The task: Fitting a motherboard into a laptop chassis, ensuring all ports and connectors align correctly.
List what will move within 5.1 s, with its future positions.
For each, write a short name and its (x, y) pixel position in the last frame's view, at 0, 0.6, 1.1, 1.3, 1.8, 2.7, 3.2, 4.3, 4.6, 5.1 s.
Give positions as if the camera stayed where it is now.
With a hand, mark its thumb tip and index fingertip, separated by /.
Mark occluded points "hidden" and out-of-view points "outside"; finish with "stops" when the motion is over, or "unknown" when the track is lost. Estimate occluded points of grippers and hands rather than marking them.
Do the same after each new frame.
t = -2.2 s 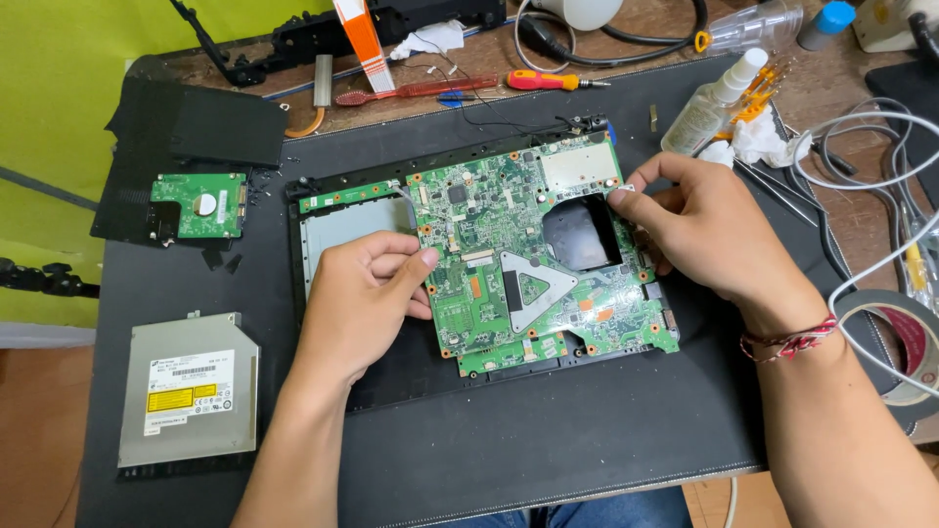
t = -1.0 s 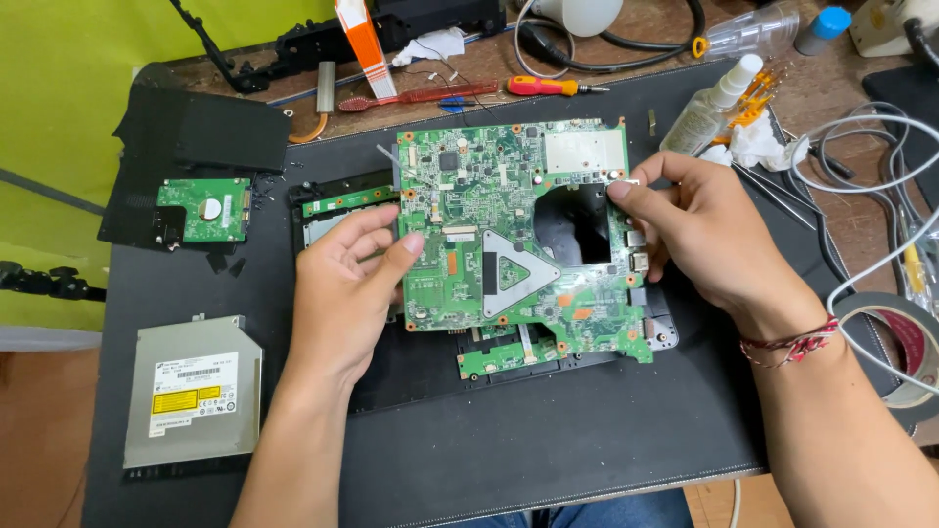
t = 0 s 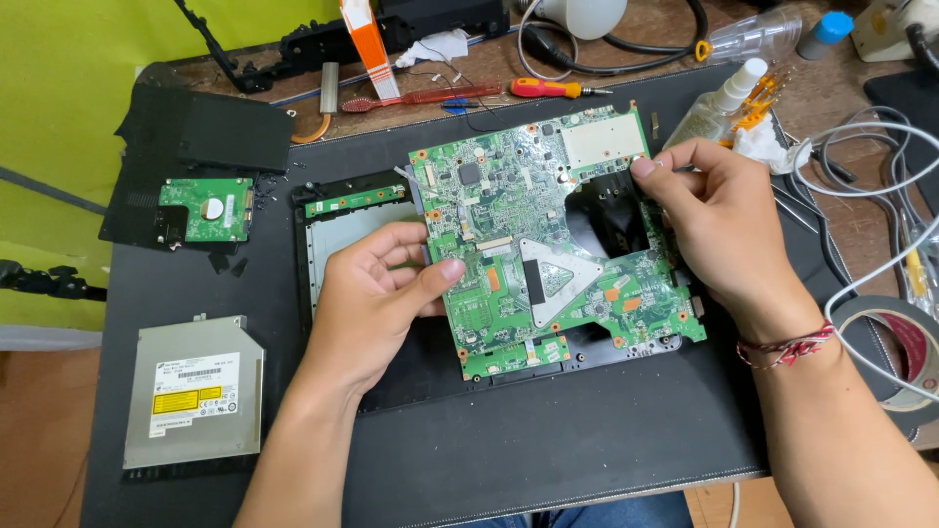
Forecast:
green laptop motherboard: (544, 232) (452, 151) (449, 145) (457, 149) (467, 156) (496, 134) (482, 137) (521, 167) (502, 157) (475, 145)
left hand: (458, 266)/(452, 241) (344, 212)/(324, 182) (338, 215)/(314, 180) (341, 215)/(320, 182) (346, 215)/(325, 181) (383, 231)/(349, 175) (379, 221)/(343, 172) (428, 263)/(440, 258) (410, 244)/(398, 218) (374, 222)/(349, 184)
right hand: (638, 159)/(652, 187) (662, 177)/(619, 126) (630, 213)/(600, 169) (624, 219)/(602, 180) (617, 234)/(605, 192) (658, 189)/(640, 163) (633, 210)/(628, 172) (665, 157)/(645, 130) (658, 159)/(636, 127) (626, 208)/(625, 170)

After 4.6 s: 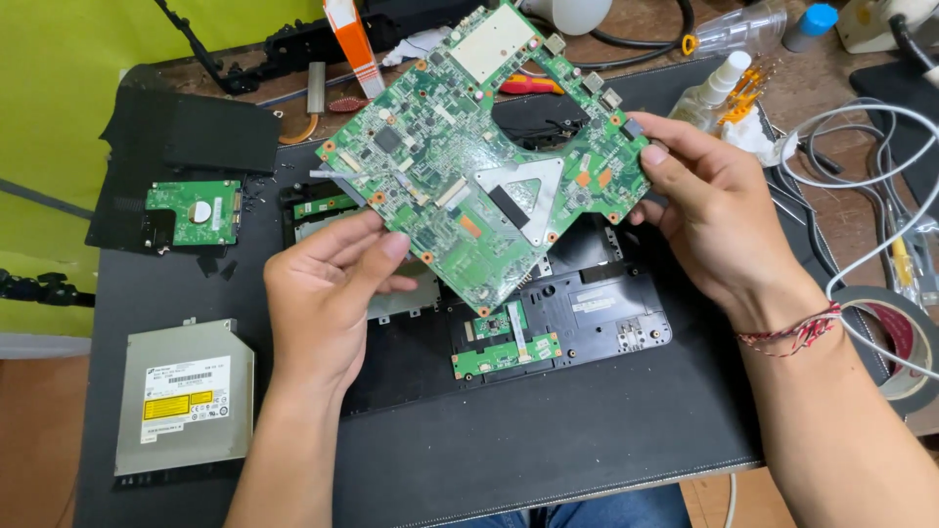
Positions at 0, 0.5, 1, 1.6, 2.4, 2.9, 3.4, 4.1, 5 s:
green laptop motherboard: (489, 155) (461, 144) (456, 135) (467, 160) (644, 62) (444, 180) (420, 203) (498, 306) (503, 144)
left hand: (398, 245)/(386, 219) (362, 223)/(337, 186) (351, 221)/(320, 181) (336, 215)/(309, 172) (434, 274)/(417, 215) (210, 171)/(378, 114) (353, 235)/(354, 183) (399, 282)/(468, 216) (401, 214)/(393, 160)
right hand: (644, 155)/(622, 124) (613, 205)/(612, 167) (608, 189)/(620, 147) (605, 186)/(619, 214) (753, 220)/(792, 243) (612, 273)/(616, 254) (510, 329)/(549, 274) (598, 209)/(568, 238) (641, 146)/(625, 164)

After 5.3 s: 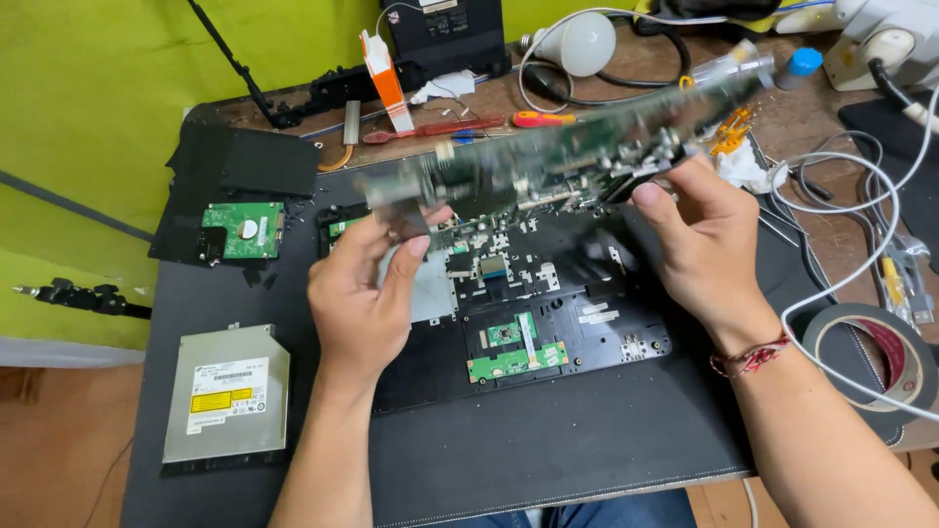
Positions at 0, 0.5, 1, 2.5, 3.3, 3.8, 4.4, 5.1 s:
green laptop motherboard: (550, 169) (525, 243) (535, 251) (538, 263) (534, 276) stops
left hand: (421, 239)/(420, 212) (394, 230)/(425, 216) (420, 245)/(446, 232) (424, 257)/(417, 227) (440, 259)/(437, 262) (441, 261)/(439, 263) stops
right hand: (644, 186)/(633, 160) (637, 196)/(614, 166) (631, 195)/(623, 168) (611, 211)/(616, 188) (604, 213)/(609, 196) (606, 211)/(614, 203) (602, 211)/(615, 212) (602, 211)/(611, 214)

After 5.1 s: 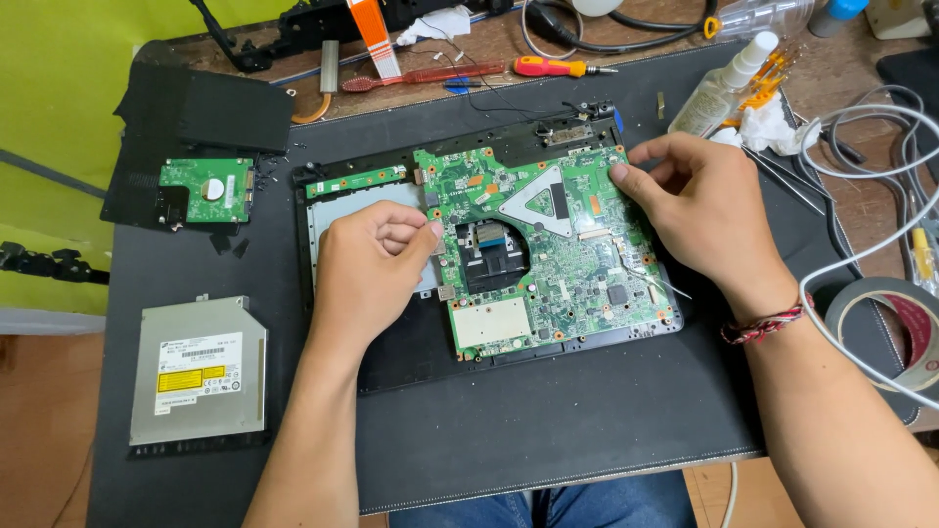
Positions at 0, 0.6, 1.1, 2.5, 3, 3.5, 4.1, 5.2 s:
green laptop motherboard: (541, 249) (528, 261) (511, 244) (487, 247) (493, 243) (533, 231) (539, 217) (531, 219)
left hand: (436, 229)/(435, 233) (423, 223)/(409, 225) (406, 203)/(403, 201) (373, 181)/(381, 190) (376, 183)/(383, 193) (417, 173)/(419, 178) (431, 186)/(425, 174) (422, 194)/(409, 173)
right hand: (615, 170)/(625, 174) (618, 185)/(618, 176) (619, 168)/(604, 157) (738, 94)/(711, 101) (659, 129)/(635, 138) (643, 177)/(630, 158) (636, 162)/(631, 137) (638, 162)/(622, 139)

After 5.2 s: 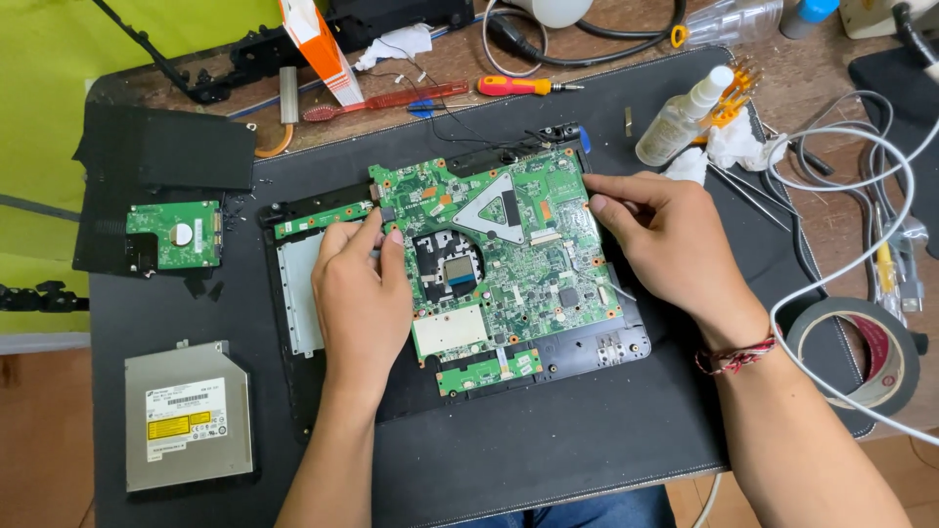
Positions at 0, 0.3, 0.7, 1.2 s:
left hand: (386, 237)/(374, 213) (384, 234)/(372, 209) (391, 233)/(375, 202) (405, 242)/(377, 208)

